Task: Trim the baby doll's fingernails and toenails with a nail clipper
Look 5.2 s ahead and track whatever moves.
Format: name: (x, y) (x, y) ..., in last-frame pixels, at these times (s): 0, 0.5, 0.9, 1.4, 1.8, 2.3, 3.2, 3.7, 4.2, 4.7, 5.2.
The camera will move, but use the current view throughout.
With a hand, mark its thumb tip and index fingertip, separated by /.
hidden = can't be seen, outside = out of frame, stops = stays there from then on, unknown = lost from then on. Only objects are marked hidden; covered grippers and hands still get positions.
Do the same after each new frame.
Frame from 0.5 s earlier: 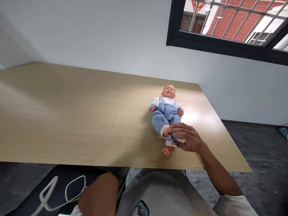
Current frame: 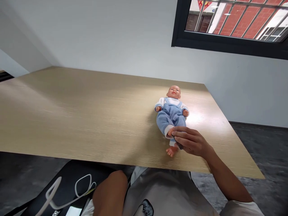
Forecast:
metal nail clipper: (177, 142) (176, 142) (176, 142) (176, 142) (175, 143) (174, 144) (190, 139) (197, 128) (195, 128) (189, 140) (192, 124)
right hand: (178, 143)/(175, 139) (177, 144)/(175, 140) (177, 144)/(176, 139) (173, 145)/(177, 139) (173, 144)/(175, 141) (172, 146)/(174, 142) (185, 145)/(192, 137) (189, 131)/(194, 127) (188, 131)/(192, 126) (184, 145)/(190, 137) (186, 126)/(190, 122)

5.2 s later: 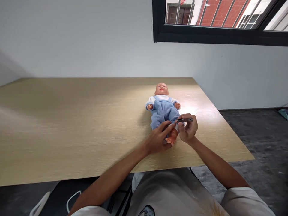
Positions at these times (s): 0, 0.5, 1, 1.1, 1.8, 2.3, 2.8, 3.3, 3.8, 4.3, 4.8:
metal nail clipper: (184, 121) (186, 136) (173, 145) (173, 146) (171, 145) (172, 143) (171, 142) (173, 138) (173, 138) (171, 138) (176, 133)
left hand: (173, 142)/(175, 125) (172, 141)/(178, 129) (169, 136)/(176, 125) (169, 136)/(176, 125) (169, 136)/(175, 125) (170, 135)/(176, 125) (170, 135)/(175, 124) (170, 136)/(175, 124) (171, 136)/(175, 123) (173, 135)/(177, 123) (174, 136)/(176, 126)
right hand: (178, 124)/(182, 118) (180, 143)/(185, 132) (168, 154)/(175, 140) (168, 155)/(175, 140) (166, 151)/(170, 140) (169, 149)/(172, 137) (167, 147)/(167, 138) (168, 144)/(167, 131) (168, 143)/(170, 134) (167, 142)/(167, 134) (170, 139)/(169, 127)

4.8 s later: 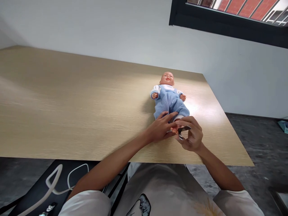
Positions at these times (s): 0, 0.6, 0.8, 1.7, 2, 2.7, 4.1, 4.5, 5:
baby doll in blue overalls: (169, 103) (168, 103) (169, 103) (168, 104) (169, 103) (167, 103) (170, 104) (170, 104) (173, 115)
metal nail clipper: (182, 131) (177, 142) (175, 142) (168, 140) (173, 136) (179, 122) (180, 110) (178, 113) (181, 114)
left hand: (177, 133)/(180, 123) (179, 132)/(184, 121) (179, 133)/(184, 121) (175, 131)/(184, 121) (176, 132)/(184, 120) (178, 134)/(181, 123) (173, 137)/(182, 130) (174, 138)/(175, 137) (185, 166)/(187, 158)
right hand: (175, 136)/(175, 124) (175, 145)/(179, 141) (173, 143)/(175, 140) (170, 139)/(166, 134) (172, 136)/(173, 127) (172, 128)/(178, 126) (176, 112)/(175, 110) (173, 115)/(175, 113) (183, 117)/(177, 112)

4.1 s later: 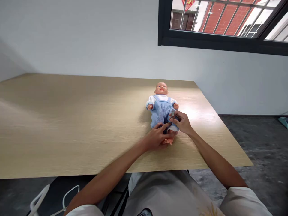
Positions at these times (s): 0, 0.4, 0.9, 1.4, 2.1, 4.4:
baby doll in blue overalls: (163, 112) (164, 112) (167, 121) (168, 124) (167, 128) (167, 127)
metal nail clipper: (174, 116) (172, 119) (173, 120) (171, 118) (161, 105) (161, 109)
left hand: (170, 143)/(177, 135) (171, 144)/(173, 143) (182, 170)/(184, 163) (168, 134)/(166, 129) (159, 125)/(161, 114) (160, 111)/(158, 113)
right hand: (169, 119)/(170, 117) (167, 121)/(170, 120) (174, 122)/(171, 119) (172, 119)/(169, 119) (161, 109)/(163, 104) (158, 113)/(159, 108)

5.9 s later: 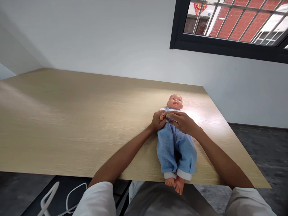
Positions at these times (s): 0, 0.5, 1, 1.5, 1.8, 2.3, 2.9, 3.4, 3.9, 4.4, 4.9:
metal nail clipper: (170, 119) (170, 119) (170, 119) (168, 122) (170, 121) (169, 123) (169, 122) (167, 123) (166, 123) (199, 113) (196, 122)
left hand: (168, 118)/(165, 119) (168, 118)/(166, 119) (168, 118)/(167, 118) (168, 118)/(167, 118) (168, 118)/(166, 119) (167, 117)/(165, 118) (168, 118)/(167, 118) (168, 118)/(167, 118) (168, 118)/(167, 118) (160, 132)/(165, 122) (187, 128)/(188, 124)
right hand: (170, 122)/(167, 118) (170, 122)/(167, 115) (171, 123)/(167, 118) (169, 123)/(165, 121) (170, 124)/(167, 117) (169, 124)/(166, 120) (168, 125)/(166, 121) (168, 124)/(165, 121) (167, 124)/(165, 122) (195, 115)/(195, 113) (199, 116)/(194, 120)

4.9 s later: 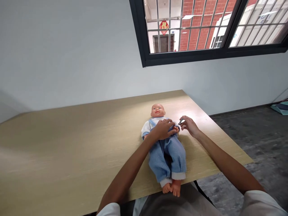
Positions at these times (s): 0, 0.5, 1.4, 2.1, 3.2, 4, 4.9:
metal nail clipper: (182, 122) (184, 121) (183, 119) (182, 119) (178, 114) (176, 115) (180, 118)
left hand: (175, 130)/(175, 127) (174, 120)/(175, 122) (177, 125)/(178, 117) (177, 125)/(177, 119) (178, 125)/(174, 121) (178, 126)/(174, 123) (176, 125)/(176, 120)
right hand: (181, 117)/(180, 121) (180, 121)/(183, 115) (180, 122)/(185, 118) (181, 120)/(184, 116) (176, 116)/(178, 109) (174, 120)/(175, 111) (177, 124)/(181, 116)

